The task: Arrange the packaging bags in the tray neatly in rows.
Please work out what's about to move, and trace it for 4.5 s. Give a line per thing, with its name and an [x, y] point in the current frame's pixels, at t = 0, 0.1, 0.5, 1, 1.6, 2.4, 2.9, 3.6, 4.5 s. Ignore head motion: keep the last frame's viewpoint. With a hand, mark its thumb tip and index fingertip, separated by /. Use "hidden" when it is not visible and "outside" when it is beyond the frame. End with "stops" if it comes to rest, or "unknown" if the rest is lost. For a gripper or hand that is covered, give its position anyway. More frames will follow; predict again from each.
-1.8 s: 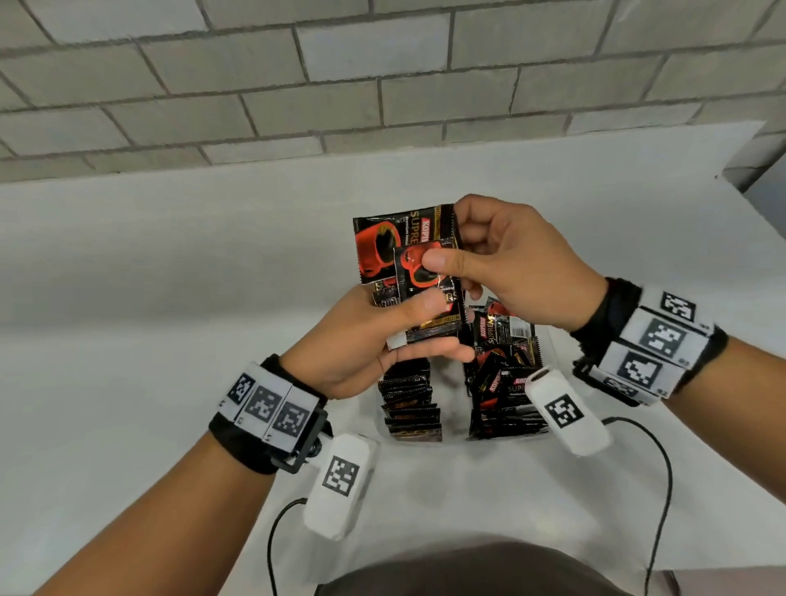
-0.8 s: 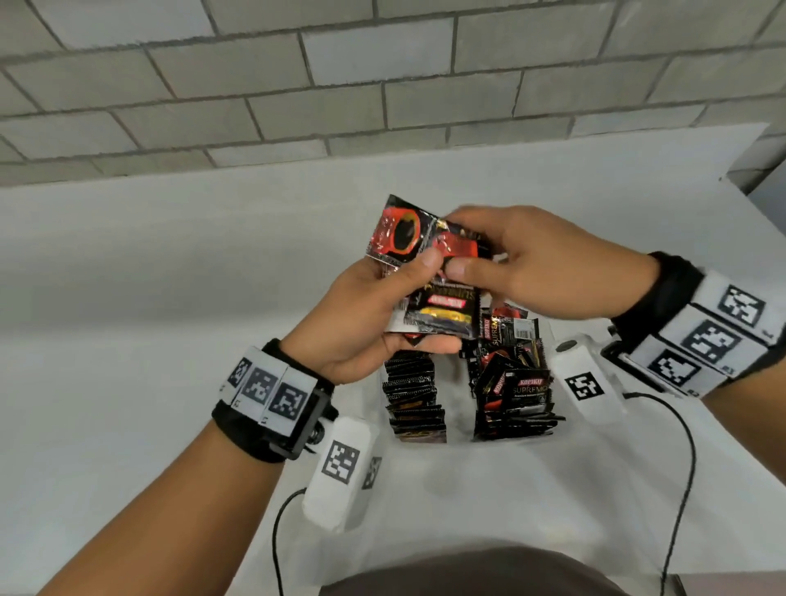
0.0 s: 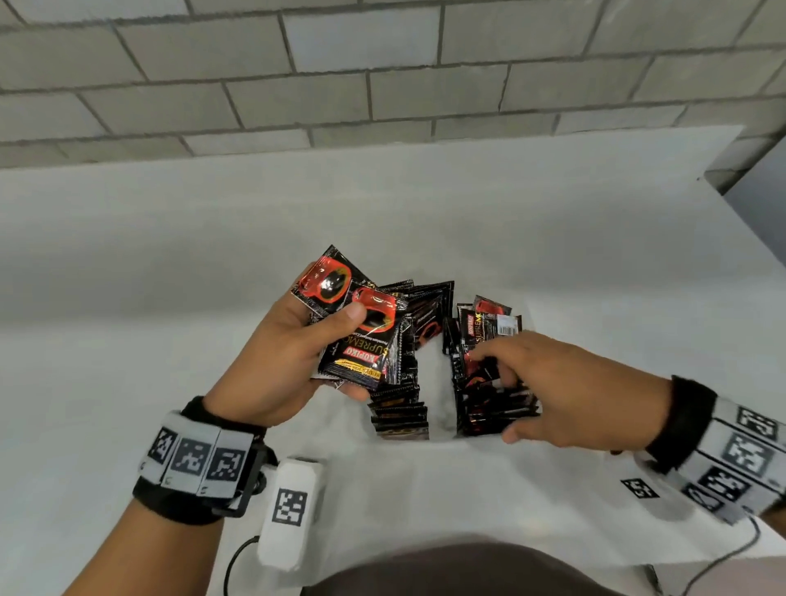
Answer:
bunch of black and red coffee sachets: [354, 322] [352, 328] [347, 334] [352, 344] [388, 314] [378, 342] [387, 338] [332, 323] [334, 326]
stack of black coffee sachets: [491, 403] [491, 405] [484, 403] [488, 392] [420, 335] hidden hidden hidden hidden
black and red coffee sachet: hidden hidden hidden hidden hidden [438, 305] [455, 337] [446, 308] [426, 330]
left hand: [359, 307]/[374, 304] [357, 315]/[373, 309] [354, 321]/[355, 272] [353, 331]/[368, 288] [413, 290]/[434, 295] [408, 333]/[411, 301] [422, 329]/[433, 306] [346, 309]/[349, 286] [345, 317]/[348, 290]
right hand: [499, 438]/[469, 359] [500, 434]/[471, 384] [503, 411]/[472, 388] [495, 394]/[468, 361] [378, 355]/[399, 300] [448, 311]/[459, 301] [435, 324]/[426, 315] [461, 301]/[462, 293] [430, 324]/[449, 299]

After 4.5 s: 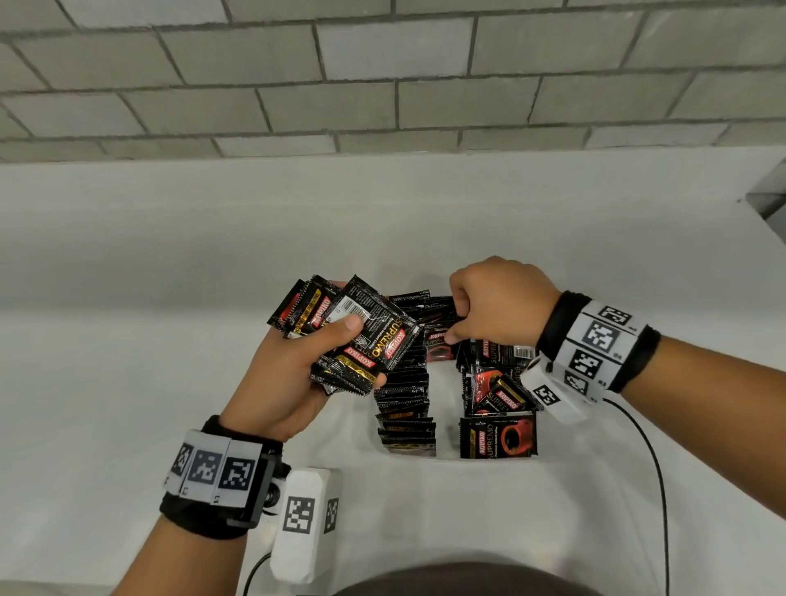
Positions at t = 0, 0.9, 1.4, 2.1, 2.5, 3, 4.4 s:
bunch of black and red coffee sachets: [346, 333] [369, 339] [371, 341] [338, 337] [349, 337] [364, 338] [339, 334]
black and red coffee sachet: [373, 322] [412, 316] [430, 338] [440, 347] [443, 353] [443, 353] hidden
black and red coffee sachet: hidden hidden hidden hidden hidden [467, 288] [445, 362]
left hand: [357, 325]/[363, 298] [390, 328]/[396, 298] [406, 350]/[393, 297] [359, 336]/[351, 299] [374, 331]/[361, 296] [390, 331]/[386, 300] [364, 327]/[364, 309]
right hand: [444, 337]/[465, 312] [448, 305]/[432, 307] [437, 316]/[426, 273] [447, 336]/[460, 328] [434, 321]/[457, 307] [483, 295]/[491, 280] [451, 358]/[458, 331]

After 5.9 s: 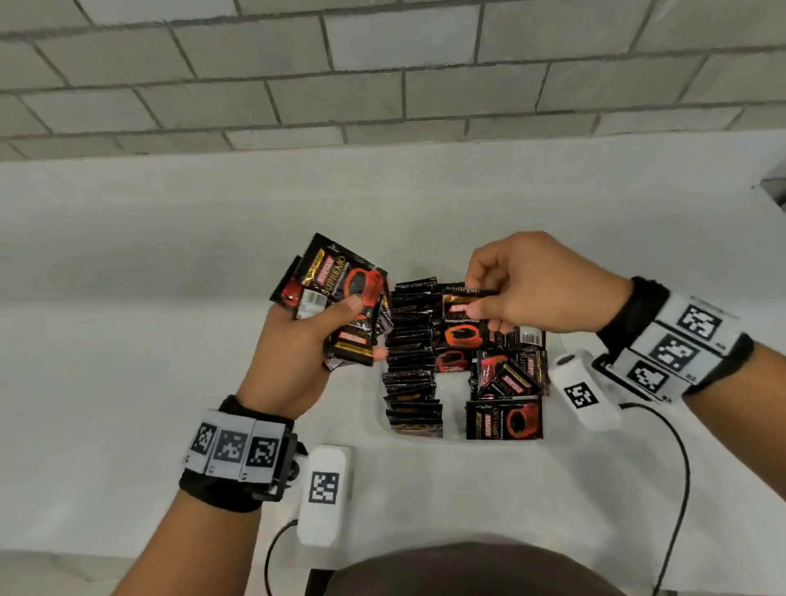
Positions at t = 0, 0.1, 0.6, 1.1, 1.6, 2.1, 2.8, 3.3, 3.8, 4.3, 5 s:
bunch of black and red coffee sachets: [334, 307] [329, 305] [339, 315] [367, 334] [351, 321] [344, 326] [340, 328] [343, 329] [383, 341] [391, 336] [376, 318]
loose pile of coffee sachets: [505, 404] [505, 404] [505, 404] [505, 404] [505, 404] [505, 404] [488, 414] [508, 399] [507, 406] stops
black and red coffee sachet: [464, 321] [460, 339] [451, 347] [450, 352] [450, 352] hidden hidden hidden hidden hidden hidden
black and red coffee sachet: [341, 274] [339, 271] [349, 282] [386, 301] [466, 291] [455, 347] [450, 362] stops
black and red coffee sachet: hidden hidden hidden hidden [372, 334] [363, 343] [358, 345] [362, 346] [399, 363] [434, 327] [451, 289]
left hand: [359, 306]/[353, 273] [354, 304]/[347, 272] [367, 314]/[362, 287] [396, 335]/[398, 304] [378, 317]/[377, 286] [371, 322]/[369, 289] [362, 324]/[363, 292] [365, 325]/[366, 293] [405, 339]/[408, 305] [420, 349]/[432, 306] [397, 322]/[396, 283]
right hand: [464, 310]/[470, 296] [465, 328]/[466, 317] [453, 338]/[465, 323] [430, 299]/[440, 274] [472, 283]/[478, 271] [457, 341]/[462, 325] [473, 417]/[466, 370] [521, 380]/[534, 374] [455, 337]/[474, 329] [429, 326]/[449, 300] [471, 298]/[490, 278]

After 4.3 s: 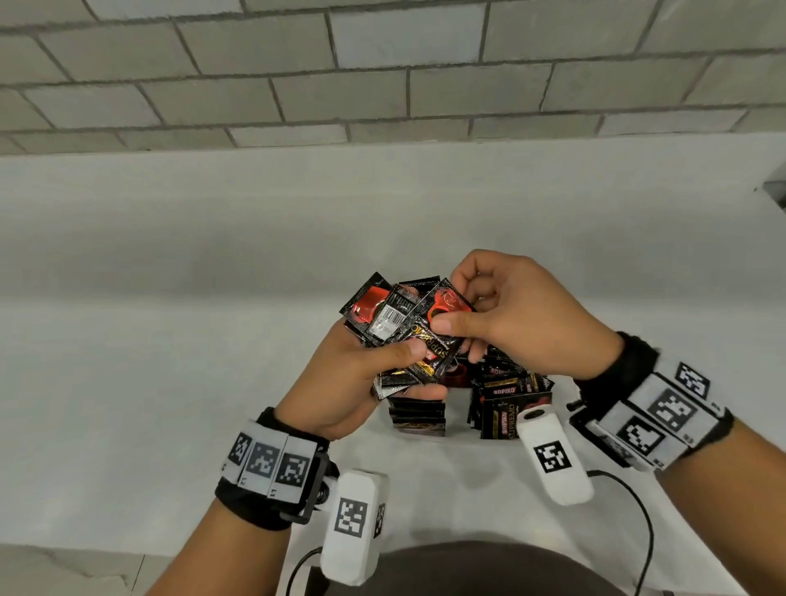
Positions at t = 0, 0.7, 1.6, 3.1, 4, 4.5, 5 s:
bunch of black and red coffee sachets: [395, 334] [380, 316] [336, 309] [376, 324] [381, 326] [323, 320] [337, 327]
black and red coffee sachet: [438, 326] [456, 288] [458, 362] [453, 363] hidden hidden hidden
black and red coffee sachet: hidden [404, 317] [356, 305] [403, 320] [427, 336] [474, 348] [453, 357]
black and red coffee sachet: hidden hidden hidden hidden hidden [331, 305] [354, 320]
left hand: [424, 348]/[437, 305] [401, 320]/[400, 282] [353, 311]/[351, 282] [401, 327]/[408, 301] [410, 342]/[402, 292] [341, 317]/[337, 284] [351, 325]/[355, 293]
right hand: [433, 325]/[453, 299] [476, 297]/[495, 277] [468, 355]/[473, 342] [425, 332]/[429, 297] [441, 305]/[432, 270] [475, 328]/[476, 317] [453, 341]/[453, 330]

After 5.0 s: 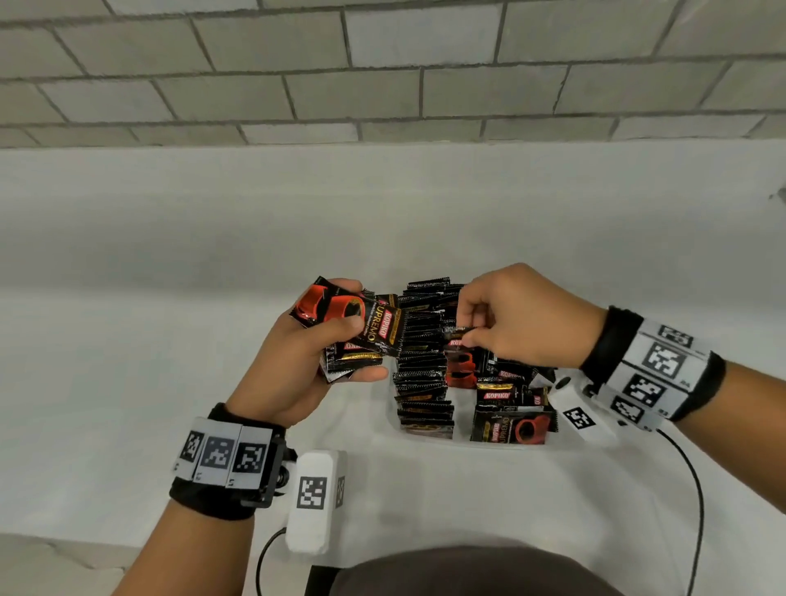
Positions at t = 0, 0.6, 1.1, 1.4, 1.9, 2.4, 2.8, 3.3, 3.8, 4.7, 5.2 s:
bunch of black and red coffee sachets: [348, 326] [384, 333] [376, 325] [362, 318] [375, 325] [394, 323] [393, 330] [397, 330] [353, 313] [368, 321] [380, 326]
black and red coffee sachet: [462, 359] [465, 376] [465, 376] [465, 376] hidden hidden hidden hidden hidden hidden hidden
black and red coffee sachet: [365, 320] [423, 339] [475, 276] [474, 341] [462, 368] [463, 377] [463, 377] hidden hidden hidden hidden
black and red coffee sachet: hidden hidden [380, 325] [372, 319] [390, 325] [429, 319] [496, 268] [445, 322] [488, 346] [464, 372] [463, 379]
black and red coffee sachet: hidden hidden hidden hidden hidden hidden [403, 354] [412, 368] [368, 328] [381, 335] [413, 324]
left hand: [362, 324]/[366, 292] [410, 346]/[410, 307] [395, 315]/[389, 294] [376, 325]/[376, 287] [390, 336]/[394, 292] [426, 339]/[422, 296] [409, 323]/[412, 301] [433, 343]/[433, 308] [375, 313]/[370, 290] [370, 338]/[386, 303] [404, 335]/[405, 304]
right hand: [463, 343]/[463, 332] [436, 318]/[437, 292] [489, 269]/[485, 263] [484, 324]/[459, 320] [466, 357]/[457, 340] [438, 335]/[431, 281] [482, 259]/[475, 241] [452, 313]/[459, 261] [479, 308]/[463, 287] [469, 359]/[460, 352] [457, 301]/[452, 293]

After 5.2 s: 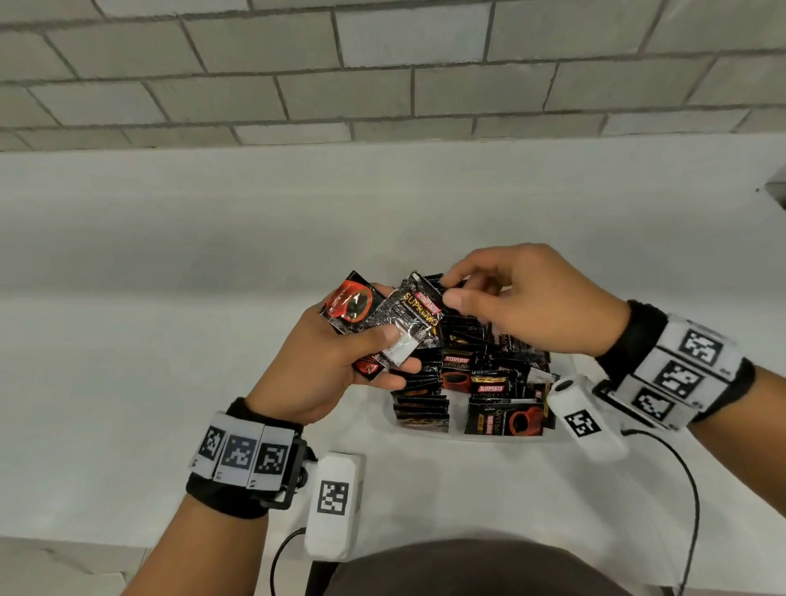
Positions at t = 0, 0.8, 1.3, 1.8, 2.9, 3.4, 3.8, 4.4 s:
bunch of black and red coffee sachets: [375, 322] [370, 317] [374, 316] [384, 317] [357, 316] [361, 319] [367, 321] [399, 331]
black and red coffee sachet: [407, 318] [480, 318] [462, 365] [460, 374] hidden hidden hidden hidden
black and red coffee sachet: hidden [411, 308] [421, 307] [435, 279] [460, 360] [462, 374] [465, 392] [469, 392]
black and red coffee sachet: hidden [359, 308] [372, 310] [393, 299] [362, 304] [367, 304] [373, 308] [482, 307]
left hand: [398, 330]/[399, 300] [370, 324]/[381, 291] [378, 325]/[366, 279] [397, 321]/[391, 287] [363, 320]/[363, 290] [368, 323]/[367, 294] [375, 325]/[374, 297] [416, 326]/[410, 307]
right hand: [450, 295]/[445, 288] [477, 312]/[474, 280] [462, 362]/[485, 341] [460, 296]/[450, 306] [479, 362]/[497, 353] [465, 357]/[467, 355] [463, 377]/[471, 348] [470, 307]/[452, 278]

